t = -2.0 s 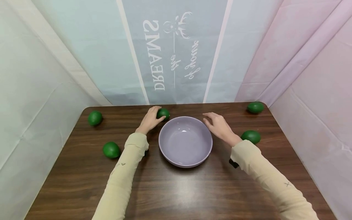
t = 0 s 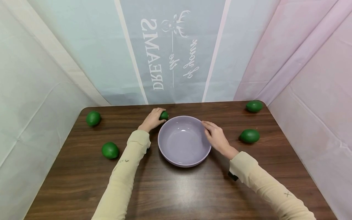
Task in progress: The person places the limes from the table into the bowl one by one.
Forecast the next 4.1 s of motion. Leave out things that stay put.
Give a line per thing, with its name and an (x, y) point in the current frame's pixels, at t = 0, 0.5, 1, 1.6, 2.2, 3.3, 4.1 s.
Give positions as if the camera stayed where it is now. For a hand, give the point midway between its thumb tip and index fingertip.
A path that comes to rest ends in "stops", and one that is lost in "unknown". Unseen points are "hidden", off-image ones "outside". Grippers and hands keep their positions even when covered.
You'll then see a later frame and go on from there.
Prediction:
green lime: (163, 116) (163, 117) (162, 119) (159, 121) stops
left hand: (168, 115) (167, 117) (166, 120) (163, 122) stops

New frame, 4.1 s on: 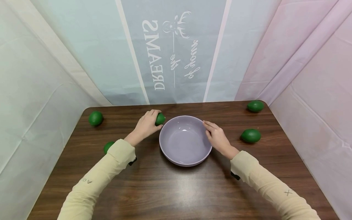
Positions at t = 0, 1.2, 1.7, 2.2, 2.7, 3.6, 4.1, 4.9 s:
green lime: (159, 119) (168, 122) (172, 124) (176, 126) (179, 129) (180, 133) (180, 134) (180, 137)
left hand: (164, 119) (172, 123) (177, 124) (181, 127) (184, 130) (185, 134) stops

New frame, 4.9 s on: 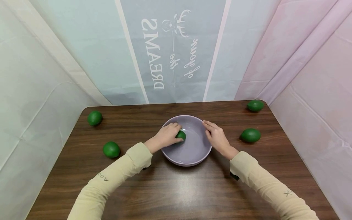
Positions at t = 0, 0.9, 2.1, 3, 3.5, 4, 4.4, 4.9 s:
left hand: (185, 135) (178, 134) (168, 135) (153, 139) (146, 140) (138, 140) (130, 142) (125, 144)

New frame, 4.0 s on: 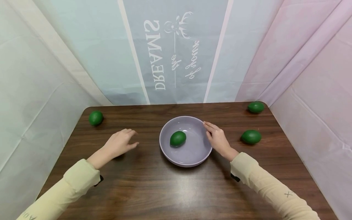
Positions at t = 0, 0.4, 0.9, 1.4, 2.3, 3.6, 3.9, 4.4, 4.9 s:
green lime: (113, 147) (113, 147) (113, 147) (113, 147) (116, 150) (123, 149) (127, 148) (136, 147) (143, 146)
left hand: (139, 140) (131, 142) (126, 144) (123, 147) (120, 152) (125, 152) (129, 151) (140, 149) (147, 149)

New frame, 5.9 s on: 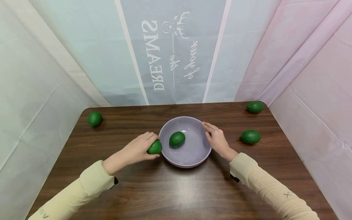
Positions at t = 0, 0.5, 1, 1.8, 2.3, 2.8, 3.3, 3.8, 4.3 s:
green lime: (155, 147) (162, 144) (169, 142) (177, 147) (179, 149) stops
left hand: (162, 149) (168, 146) (176, 145) (183, 150) (184, 152) (184, 154) (182, 150) (177, 143) (172, 137)

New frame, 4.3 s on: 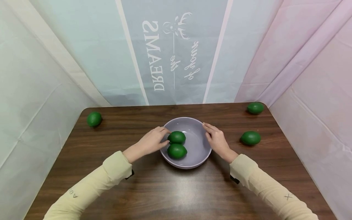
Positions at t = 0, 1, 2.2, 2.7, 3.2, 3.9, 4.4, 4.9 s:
left hand: (172, 138) (159, 128) (147, 124) (142, 123) (136, 122) (125, 119) (121, 116) (117, 114)

